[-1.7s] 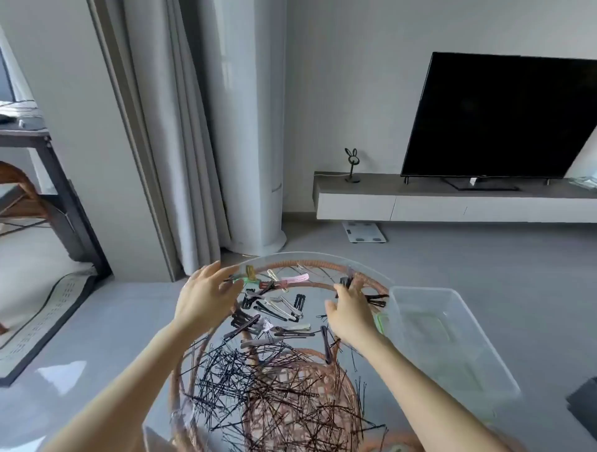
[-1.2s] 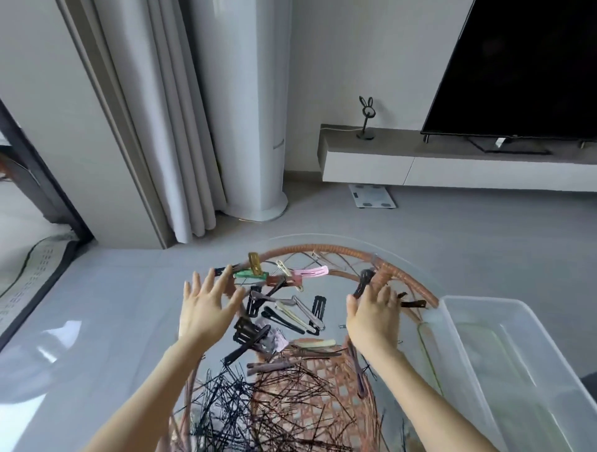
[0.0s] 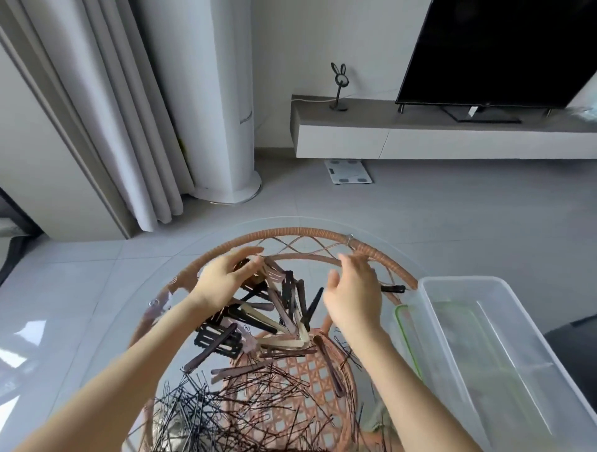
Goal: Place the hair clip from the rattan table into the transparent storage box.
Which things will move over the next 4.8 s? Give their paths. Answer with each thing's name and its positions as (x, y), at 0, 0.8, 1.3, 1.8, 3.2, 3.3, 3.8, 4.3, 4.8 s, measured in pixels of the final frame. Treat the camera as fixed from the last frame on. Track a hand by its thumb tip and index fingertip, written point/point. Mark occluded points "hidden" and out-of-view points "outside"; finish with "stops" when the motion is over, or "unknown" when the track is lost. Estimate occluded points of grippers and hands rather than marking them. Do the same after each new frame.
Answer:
pile of black hairpins: (243, 412) (243, 412) (243, 412) (243, 412) (273, 402) (263, 402) (265, 411) (264, 394) (280, 403)
long black hair clip: (392, 289) (373, 283) (299, 323) stops
long brown hair clip: (330, 366) (330, 366) (330, 366) (315, 387) (304, 380) stops
left hand: (262, 254)/(266, 247) (241, 332)/(231, 290) (237, 313)/(232, 291) (253, 418)/(246, 368) outside/(241, 401) outside/(186, 394) (260, 399)/(243, 362) outside outside/(295, 390)
right hand: (335, 269)/(339, 253) (343, 299)/(358, 280) (329, 299)/(311, 273) (327, 426)/(316, 386) outside/(320, 406) outside/(345, 397) (270, 447)/(284, 382) outside outside/(330, 365)

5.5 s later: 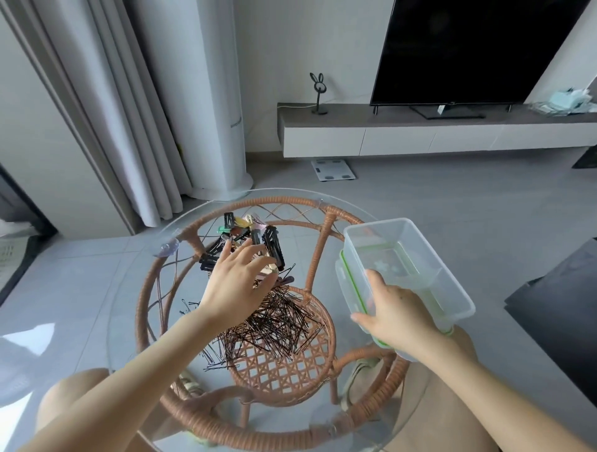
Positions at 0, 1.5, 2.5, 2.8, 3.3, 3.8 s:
transparent storage box: (405, 273) (371, 249) stops
green-rimmed box lid: (392, 296) (368, 281) stops
pink hair clip: hidden (253, 222) (354, 208) (355, 245) stops
black snap clip: hidden hidden (363, 222) (345, 233) stops
bunch of amber and black clips: (239, 222) (236, 219) (251, 221) (246, 220) (274, 170) (355, 218)
left hand: (277, 271)/(274, 263) (234, 225)/(230, 224) (254, 225)/(244, 227) (251, 220)/(243, 216) (276, 166)/(267, 156) (355, 212)/(363, 198)
right hand: (350, 303)/(364, 264) (259, 226)/(258, 221) (369, 206)/(364, 204) (353, 219)/(353, 219) (369, 217)/(366, 219) (381, 210)/(378, 210)

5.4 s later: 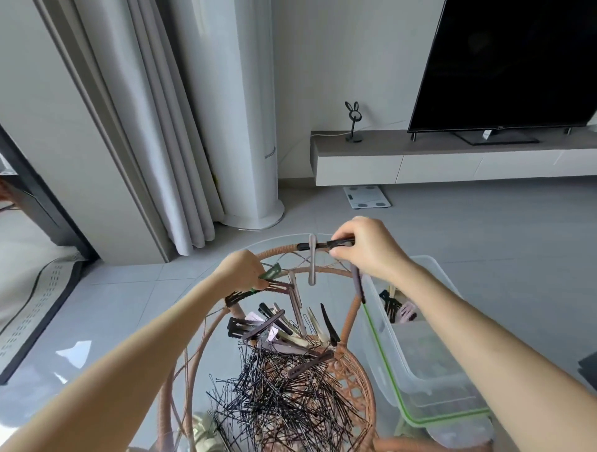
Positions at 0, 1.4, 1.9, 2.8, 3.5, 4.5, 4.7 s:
green and brown hair clips: (271, 275) (419, 297) (414, 298) stops
long black hair clip: (328, 244) (398, 299) (398, 299) (398, 299) hidden hidden hidden
wide black hair clip: (243, 328) (243, 328) (243, 328) (257, 299) (400, 292) hidden hidden
bunch of beige and mauve clips: (312, 328) (312, 328) (312, 328) (318, 311) (440, 273) (421, 306) (421, 306)
black and cream hair clips: (272, 315) (272, 315) (272, 315) (272, 315) (272, 315) (281, 317) (285, 314)
left hand: (268, 280)/(263, 280) (412, 289)/(408, 285) (259, 320)/(254, 291) (246, 294)/(249, 299) (392, 278)/(392, 286) (278, 313)/(295, 303) (274, 312)/(287, 305)
right hand: (331, 248)/(331, 242) (460, 268)/(452, 272) (309, 307)/(332, 301) (314, 299)/(326, 306) (430, 258)/(432, 260) (294, 280)/(295, 275) (298, 281)/(297, 281)

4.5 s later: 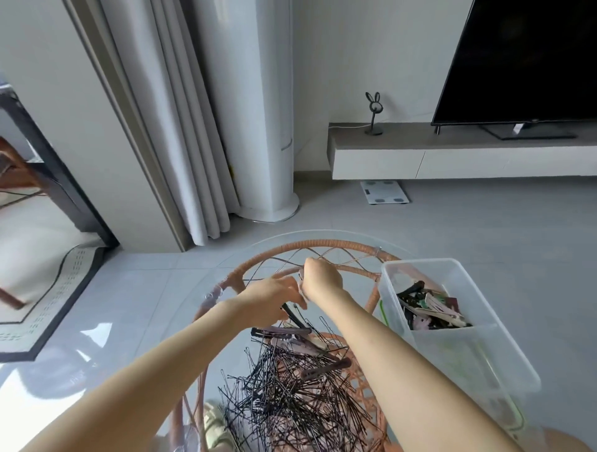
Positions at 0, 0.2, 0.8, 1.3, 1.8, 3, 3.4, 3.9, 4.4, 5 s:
slim mauve hair clip: (302, 280) (309, 286) (393, 292) (455, 295) hidden hidden hidden hidden hidden hidden
black and cream hair clips: (293, 315) (297, 312) (314, 272) (442, 288) (433, 320) (433, 320) (433, 320) hidden hidden hidden
purple and black hair clips: (278, 332) (278, 332) (278, 332) (278, 332) (278, 332) (277, 333) (269, 324) (315, 272) (438, 279) (428, 308)
beige and gray hair clips: hidden (307, 345) (307, 345) (307, 345) (307, 345) (314, 328) (310, 327) (371, 302) (465, 272) (449, 304)
left hand: (289, 311)/(307, 301) (286, 309)/(299, 303) (309, 276)/(310, 272) (424, 282)/(427, 277) (291, 315)/(296, 304) (265, 339)/(263, 329) (260, 327)/(253, 337) (303, 284)/(300, 294) (396, 279)/(398, 286) (303, 321)/(309, 314)
right hand: (306, 278)/(308, 273) (311, 278)/(310, 279) (383, 275)/(383, 264) (454, 285)/(456, 279) (333, 338)/(328, 314) (305, 333)/(315, 330) (298, 340)/(316, 336) (352, 298)/(358, 300) (453, 280)/(450, 270) (349, 347)/(342, 334)

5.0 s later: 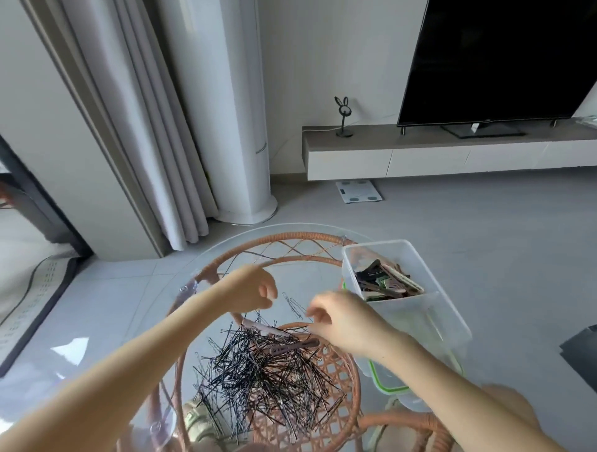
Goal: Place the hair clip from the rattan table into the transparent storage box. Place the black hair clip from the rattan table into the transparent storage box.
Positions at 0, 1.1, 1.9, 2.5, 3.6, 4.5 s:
pile of black hairpins: (263, 377) (263, 377) (263, 377) (263, 390) (263, 383) (263, 371)
long mauve hair clip: (264, 328) (284, 297) (374, 287) hidden hidden hidden
long brown hair clip: (294, 347) (318, 311) (388, 282) hidden hidden hidden
left hand: (271, 301)/(278, 296) (266, 296)/(268, 299) (270, 286)/(277, 281) (267, 329)/(274, 318) outside/(265, 366) (234, 369)/(241, 344)
right hand: (311, 319)/(306, 309) (338, 315)/(333, 312) (313, 306)/(303, 289) (269, 348)/(265, 322) outside/(284, 353) (302, 382)/(293, 349)

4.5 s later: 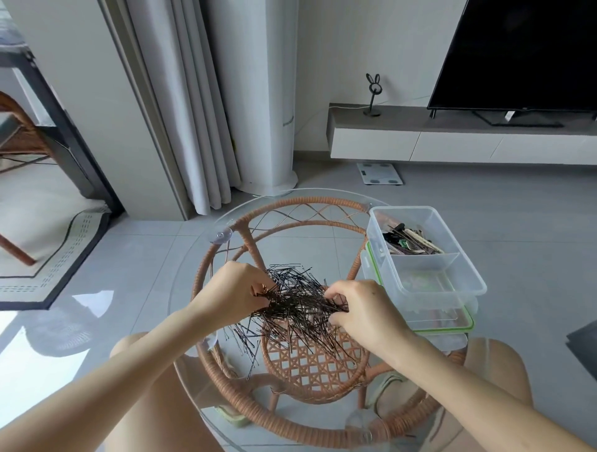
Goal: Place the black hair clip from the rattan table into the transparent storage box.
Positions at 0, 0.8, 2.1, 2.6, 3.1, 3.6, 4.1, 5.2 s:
bunch of black hairpins: (326, 304) (386, 247) (424, 285) (424, 285) (424, 285) (424, 285) (424, 285) hidden
bunch of black hairpins: (268, 294) (277, 266) (329, 267) (460, 250) (454, 276) (458, 276) (458, 276) hidden
single black hairpin: hidden hidden hidden hidden hidden (471, 395) (471, 395) (470, 362)
left hand: (271, 296)/(277, 278) (273, 268)/(282, 254) (321, 270)/(328, 258) (442, 248)/(451, 250) (451, 283)/(449, 269) (445, 280)/(439, 272) outside (455, 345)/(460, 348)
right hand: (329, 311)/(322, 285) (395, 261)/(389, 237) (434, 264)/(426, 261) (502, 261)/(492, 258) (532, 305)/(524, 303) (515, 298)/(508, 301) (511, 370)/(535, 375) (473, 375)/(468, 371)

